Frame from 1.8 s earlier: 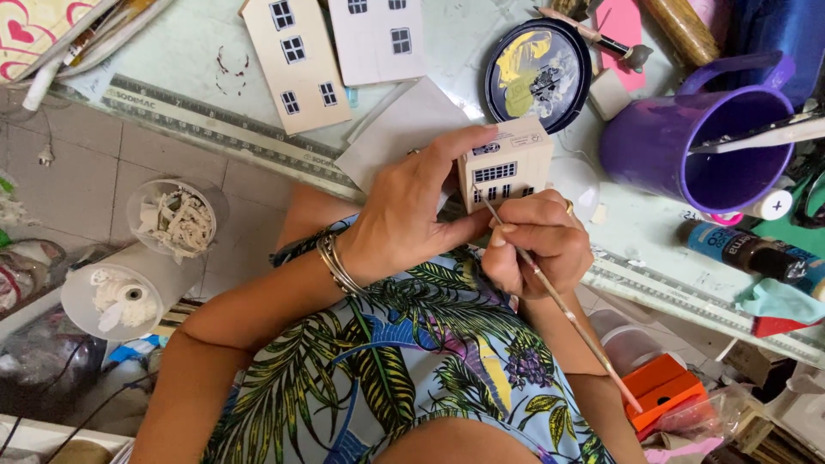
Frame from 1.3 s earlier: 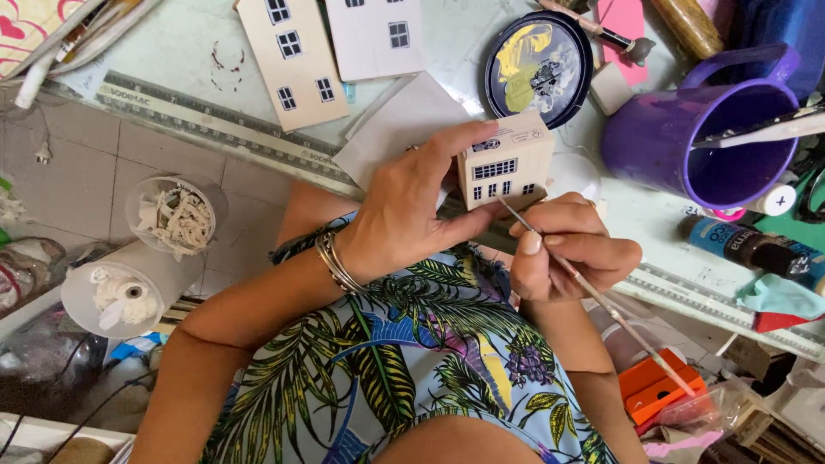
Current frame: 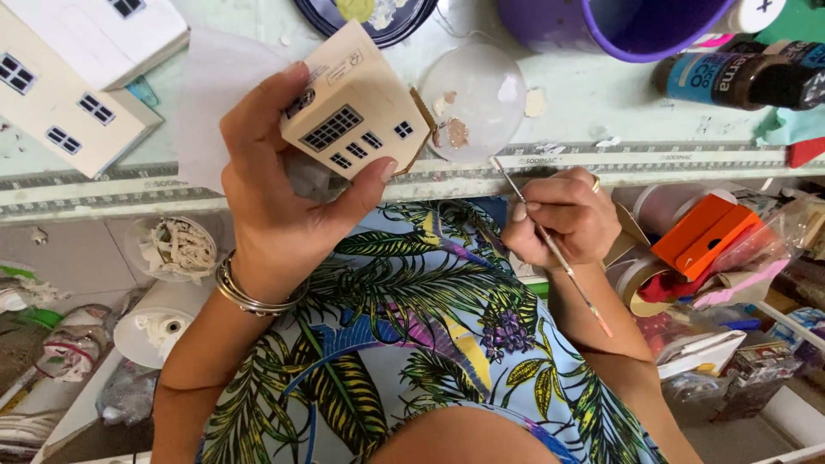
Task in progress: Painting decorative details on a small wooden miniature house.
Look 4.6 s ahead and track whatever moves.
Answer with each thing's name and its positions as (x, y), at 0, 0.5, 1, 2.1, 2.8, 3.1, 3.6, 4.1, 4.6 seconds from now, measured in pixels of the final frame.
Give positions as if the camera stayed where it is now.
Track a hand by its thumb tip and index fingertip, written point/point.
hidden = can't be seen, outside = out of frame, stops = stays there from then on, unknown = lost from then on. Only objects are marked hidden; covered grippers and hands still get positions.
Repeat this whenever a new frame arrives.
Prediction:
small cream wooden house with wide grid window: (356, 108) (357, 108) (375, 123) (356, 121) stops
thin paintbrush with pink end: (553, 246) (554, 248) (506, 290) (475, 288) stops
left hand: (382, 167)/(286, 78) (384, 166)/(291, 80) (400, 181)/(319, 88) (390, 180)/(304, 90) (389, 176)/(304, 90) (387, 180)/(307, 88) (387, 180)/(307, 90) (389, 181)/(302, 89) (385, 181)/(300, 88)
right hand: (519, 201)/(533, 217) (518, 205)/(523, 218) (443, 243)/(479, 244) (392, 215)/(415, 217) (388, 218)/(415, 220) (394, 214)/(414, 220) (386, 221)/(410, 220) stops

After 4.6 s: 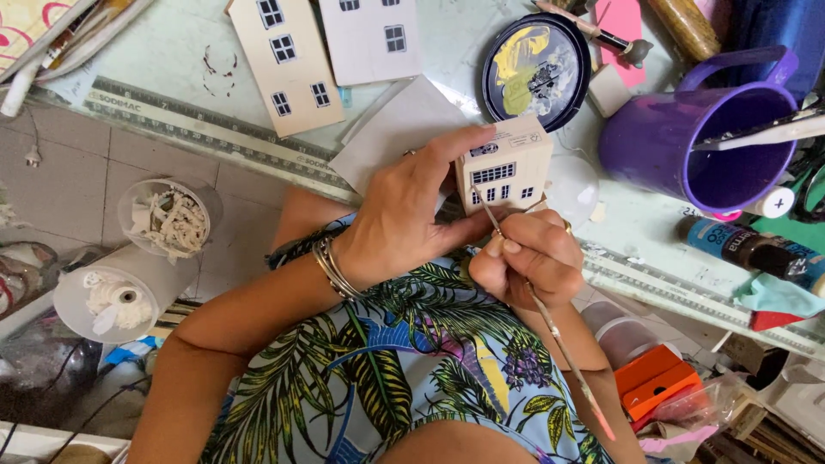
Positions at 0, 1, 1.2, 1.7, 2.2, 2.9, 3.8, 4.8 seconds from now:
thin paintbrush with pink end: (544, 313) (553, 313) (555, 312) (566, 309) (578, 310) (589, 311) (653, 321) (629, 299)
left hand: (498, 215)/(483, 131) (498, 212)/(484, 134) (501, 213)/(485, 132) (503, 213)/(484, 132) (501, 211)/(484, 133) (494, 213)/(479, 131) (503, 214)/(475, 127) (508, 230)/(488, 129)
right hand: (485, 243)/(506, 247) (494, 248)/(518, 247) (501, 241)/(522, 248) (516, 233)/(525, 240) (530, 231)/(552, 245) (540, 240)/(563, 255) (599, 256)/(609, 269) (574, 240)/(586, 250)

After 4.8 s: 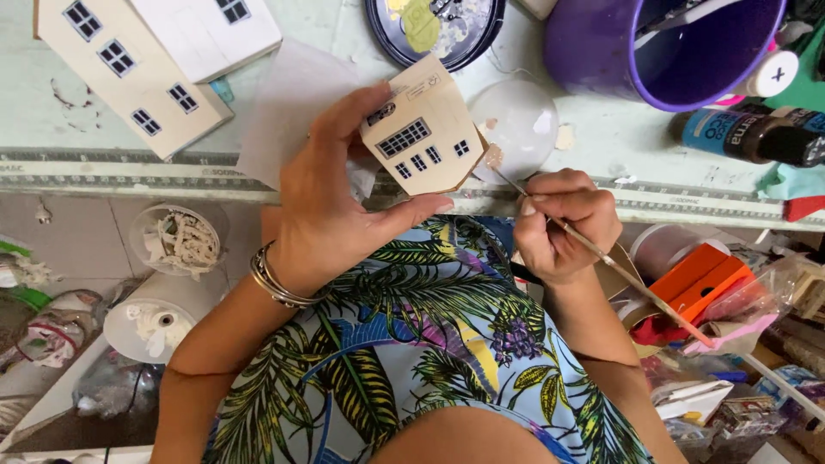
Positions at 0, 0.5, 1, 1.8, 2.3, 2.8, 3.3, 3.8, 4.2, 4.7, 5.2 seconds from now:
thin paintbrush with pink end: (602, 256) (610, 289) (518, 303) (507, 299) stops
left hand: (446, 204)/(379, 96) (435, 206)/(376, 109) (433, 200)/(364, 104) stops
right hand: (529, 198)/(547, 207) (546, 223)/(572, 237) (447, 241)/(465, 245) (437, 238)/(453, 240) (438, 236)/(458, 241) (439, 235)/(456, 240) (439, 233)/(455, 242) (447, 233)/(459, 235) (444, 235)/(459, 239) stops

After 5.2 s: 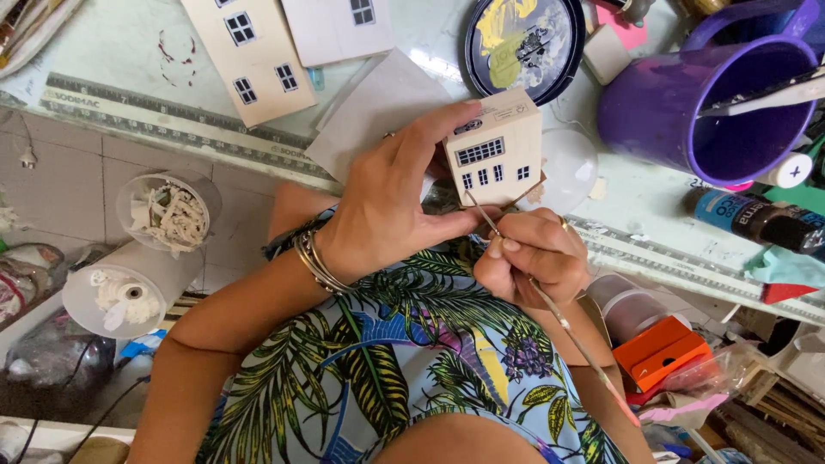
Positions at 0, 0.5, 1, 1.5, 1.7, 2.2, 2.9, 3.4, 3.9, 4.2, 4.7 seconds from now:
thin paintbrush with pink end: (553, 308) (556, 308) (579, 304) (572, 303) (572, 303) (574, 304) (594, 303) (588, 300) (595, 300) (598, 301) (783, 295)
right hand: (494, 241)/(505, 250) (496, 240)/(505, 246) (522, 239)/(535, 246) (512, 237)/(521, 242) (510, 238)/(517, 243) (515, 234)/(520, 241) (537, 237)/(568, 250) (529, 232)/(548, 243) (537, 229)/(565, 244) (541, 229)/(569, 247) (791, 272)/(795, 274)

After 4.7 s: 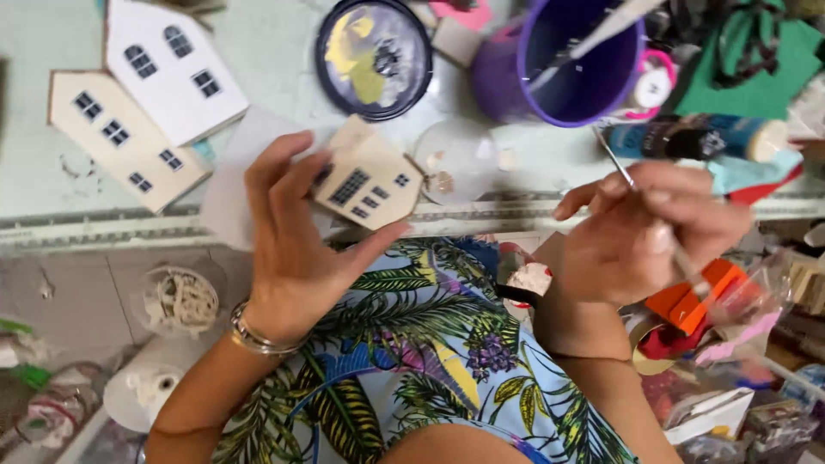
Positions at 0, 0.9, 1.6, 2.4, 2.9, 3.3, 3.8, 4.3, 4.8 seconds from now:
small cream wooden house with wide grid window: (369, 177) (351, 167) (339, 191) (344, 200) (332, 190) (343, 179) stops
thin paintbrush with pink end: (663, 229) (573, 239) (559, 221) (554, 221) (552, 214) (560, 235) (565, 231) (677, 125) (586, 228)
left hand: (405, 222)/(320, 159) (339, 212)/(346, 118) (366, 233)/(293, 168) (358, 244)/(344, 140) (360, 234)/(303, 137) (359, 210)/(314, 137) (362, 210)/(320, 144) (358, 224)/(331, 136) (362, 215)/(313, 143)
right hand: (663, 204)/(666, 205) (515, 217)/(519, 217) (511, 199)/(516, 197) (504, 201)/(509, 196) (503, 195)/(506, 189) (502, 211)/(506, 209) (505, 206)/(514, 206) (618, 82)/(606, 80) (539, 211)/(545, 209)

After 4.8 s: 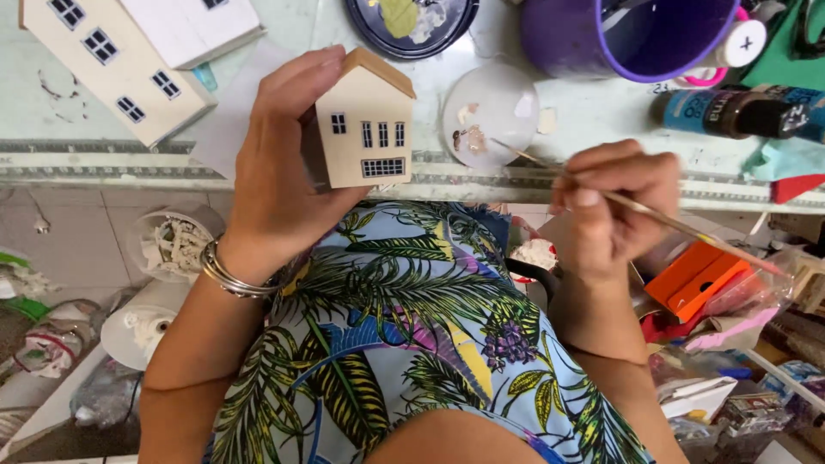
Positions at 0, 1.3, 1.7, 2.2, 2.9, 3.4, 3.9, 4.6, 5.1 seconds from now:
small cream wooden house with wide grid window: (363, 122) (370, 125) (361, 127) (358, 131) (347, 132) stops
thin paintbrush with pink end: (639, 208) (624, 191) (624, 195) (631, 245) (520, 269) (511, 256) stops
left hand: (378, 170)/(331, 72) (377, 166)/(332, 81) (365, 166)/(327, 85) (366, 160)/(320, 92) (369, 154)/(300, 99) (370, 161)/(309, 99) (370, 164)/(307, 100) (369, 159)/(309, 99) (373, 156)/(304, 99)
right hand: (585, 182)/(592, 181) (589, 168)/(617, 166) (590, 175)/(606, 157) (578, 195)/(615, 196) (428, 211)/(474, 221) (414, 184)/(459, 198) (417, 179)/(456, 190) stops

